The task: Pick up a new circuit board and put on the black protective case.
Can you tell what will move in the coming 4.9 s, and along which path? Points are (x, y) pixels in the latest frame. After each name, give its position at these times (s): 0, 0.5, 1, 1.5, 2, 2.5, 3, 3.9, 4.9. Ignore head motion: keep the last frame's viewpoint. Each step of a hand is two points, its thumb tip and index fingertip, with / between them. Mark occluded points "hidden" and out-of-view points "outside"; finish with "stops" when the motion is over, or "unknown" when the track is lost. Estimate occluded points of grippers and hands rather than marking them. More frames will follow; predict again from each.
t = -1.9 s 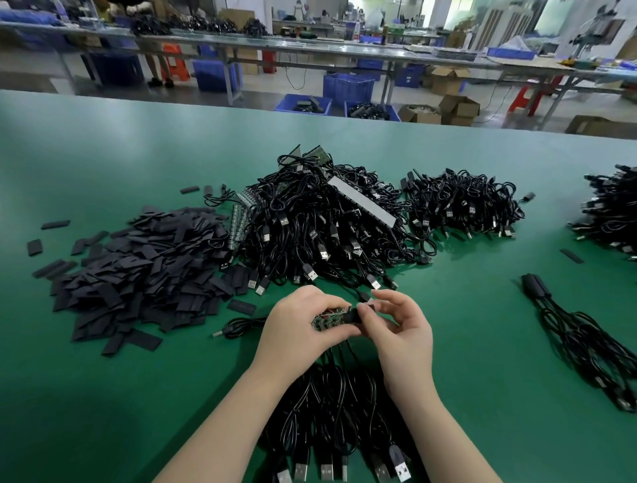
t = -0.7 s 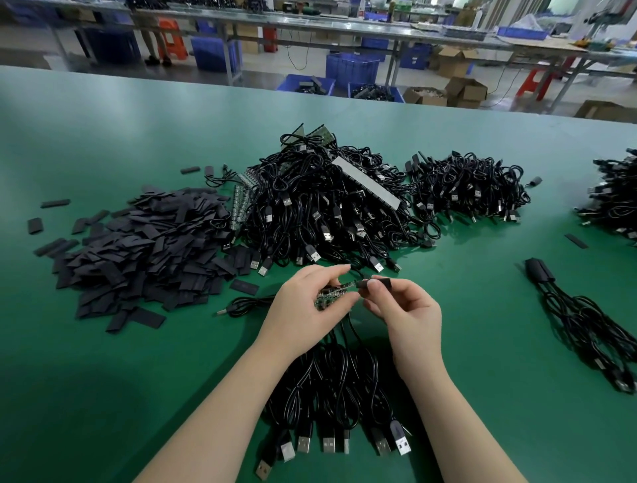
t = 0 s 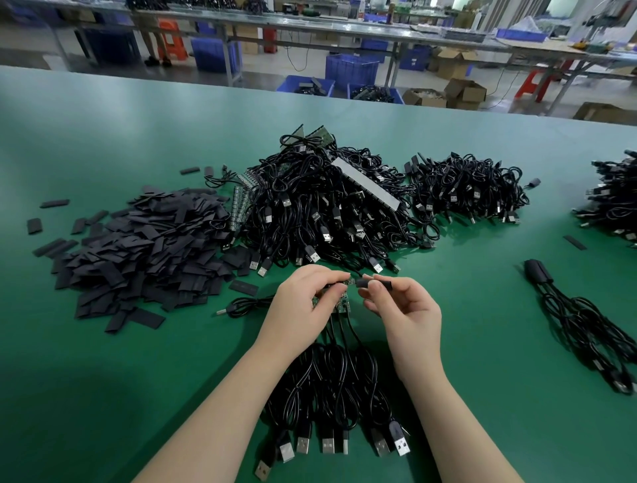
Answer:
black USB cable with small circuit board: (255, 305) (256, 305) (257, 305) (256, 306) (257, 307) (259, 307) (257, 307) (257, 308) (409, 281)
black protective sleeve: (374, 284) (376, 283) (370, 286) (370, 286) (371, 285) (372, 286) (369, 288) (360, 284) (493, 239)
left hand: (340, 284)/(350, 273) (344, 289)/(353, 276) (350, 291)/(354, 265) (349, 292)/(352, 268) (348, 295)/(353, 283) (352, 295)/(356, 286) (349, 298)/(352, 285) (339, 300)/(348, 283) (333, 272)/(324, 241)
right hand: (371, 286)/(372, 282) (372, 286)/(372, 282) (363, 288)/(365, 280) (362, 287)/(365, 280) (363, 287)/(366, 278) (365, 288)/(367, 284) (358, 291)/(362, 282) (350, 294)/(369, 256) (449, 258)/(440, 259)

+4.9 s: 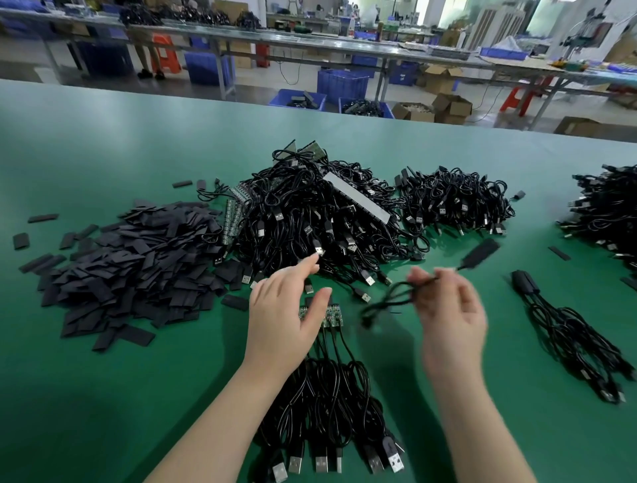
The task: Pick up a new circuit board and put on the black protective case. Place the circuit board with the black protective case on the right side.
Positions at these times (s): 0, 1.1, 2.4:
black USB cable with small circuit board: (400, 295) (544, 346) (544, 346)
black protective sleeve: (480, 253) (506, 286) (506, 286)
left hand: (325, 287)/(317, 256) (318, 298)/(322, 285) (335, 297)/(334, 300)
right hand: (439, 271)/(429, 272) (330, 301)/(331, 302) (342, 300)/(342, 305)

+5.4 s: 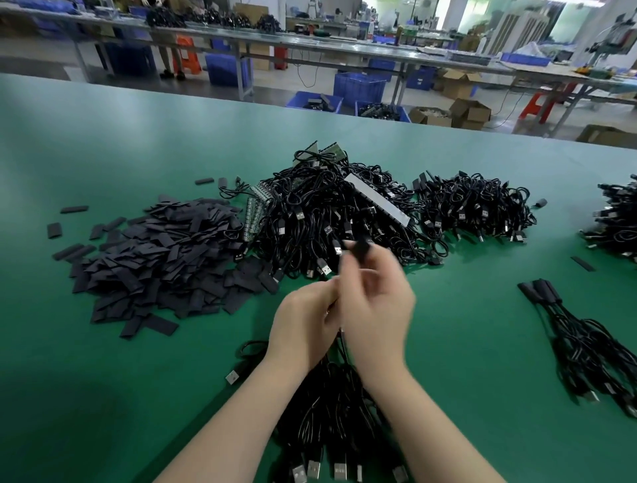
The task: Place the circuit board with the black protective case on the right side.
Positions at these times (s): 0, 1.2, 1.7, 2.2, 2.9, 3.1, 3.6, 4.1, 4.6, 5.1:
black USB cable with small circuit board: (255, 353) (269, 349) (267, 350) (267, 349) (266, 349) (265, 349) (265, 348) (268, 348) (271, 342) (272, 337)
black protective sleeve: (359, 250) (374, 305) (376, 301) (387, 299) (389, 297) (390, 296) (386, 297) stops
left hand: (340, 297)/(347, 292) (360, 318)/(361, 295) (352, 309)/(359, 297) (349, 320)/(360, 296) (354, 313)/(357, 294) (352, 308)/(358, 293) (352, 308)/(359, 294) (352, 311)/(362, 299) (363, 311)/(357, 298) (355, 309)/(361, 300)
right hand: (344, 256)/(340, 252) (374, 301)/(377, 296) (360, 308)/(365, 296) (371, 301)/(375, 304) (373, 299)/(378, 299) (375, 297)/(380, 298) (373, 302)/(377, 300) (370, 303)/(374, 300) (364, 303)/(371, 301) (363, 304)/(371, 298)

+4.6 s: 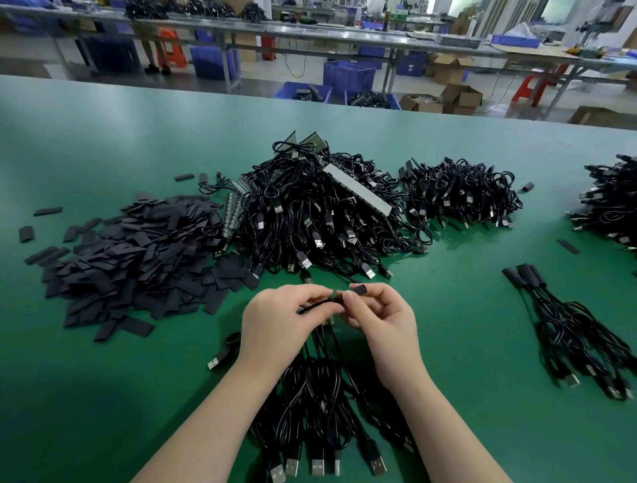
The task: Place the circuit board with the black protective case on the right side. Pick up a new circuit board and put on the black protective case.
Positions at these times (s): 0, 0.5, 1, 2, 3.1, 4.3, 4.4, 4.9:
black USB cable with small circuit board: (235, 342) (237, 337) (238, 339) (236, 342) (491, 301) (553, 337) stops
black protective sleeve: (354, 291) (355, 291) (355, 293) (344, 292) (472, 281) (520, 280) stops
left hand: (341, 304)/(335, 291) (333, 303)/(340, 293) (335, 305)/(342, 294) (329, 306)/(333, 291) (320, 294)/(329, 283) (320, 290)/(322, 283) (322, 292)/(326, 285) (329, 301)/(336, 290)
right hand: (343, 296)/(349, 294) (342, 297)/(350, 290) (341, 300)/(350, 294) (345, 294)/(352, 266) (495, 295)/(500, 281) (324, 302)/(323, 295) (326, 303)/(327, 296) (335, 301)/(333, 299)

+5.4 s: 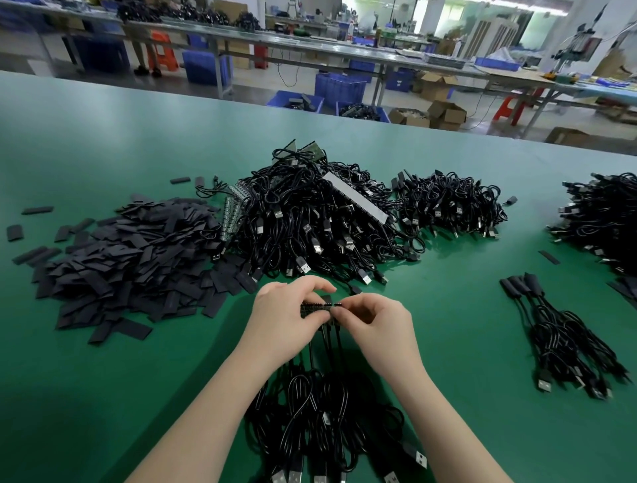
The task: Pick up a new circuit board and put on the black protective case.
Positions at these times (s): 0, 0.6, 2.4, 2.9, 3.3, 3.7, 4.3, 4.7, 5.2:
black USB cable with small circuit board: hidden (384, 364) hidden hidden hidden (233, 338) stops
black protective sleeve: hidden hidden hidden hidden hidden (361, 288) (353, 300) (345, 300) (346, 296)
left hand: (328, 307)/(333, 287) (341, 304)/(342, 270) unknown
right hand: (332, 309)/(335, 311) (392, 276)/(391, 282) (172, 276)/(146, 255) (203, 281)/(187, 256) unknown

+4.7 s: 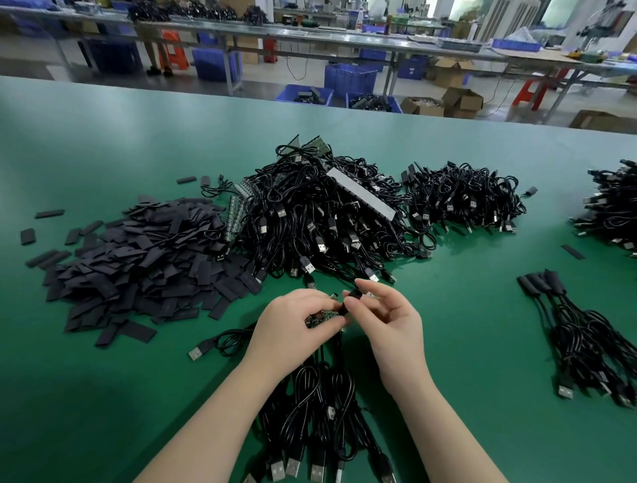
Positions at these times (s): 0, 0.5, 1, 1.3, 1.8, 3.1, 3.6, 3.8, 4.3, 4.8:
black protective sleeve: (349, 302) (350, 298) (350, 299) (364, 295) (359, 294) (363, 294) (367, 292) (364, 292) (361, 294) (355, 296)
left hand: (343, 319)/(344, 304) (344, 317)/(345, 301) (344, 313)/(346, 307) (329, 301)/(332, 277) (332, 305)/(339, 284) (333, 302)/(342, 296) (337, 304)/(339, 284) (336, 303)/(339, 284) (337, 304)/(342, 285) (338, 308)/(346, 280)
right hand: (345, 302)/(352, 282) (343, 302)/(346, 285) (342, 304)/(344, 295) (359, 295)/(364, 294) (355, 295)/(364, 294) (356, 296)/(356, 297) (362, 291)/(365, 294) (357, 294)/(361, 295) (353, 298)/(357, 296) (348, 301)/(349, 293)

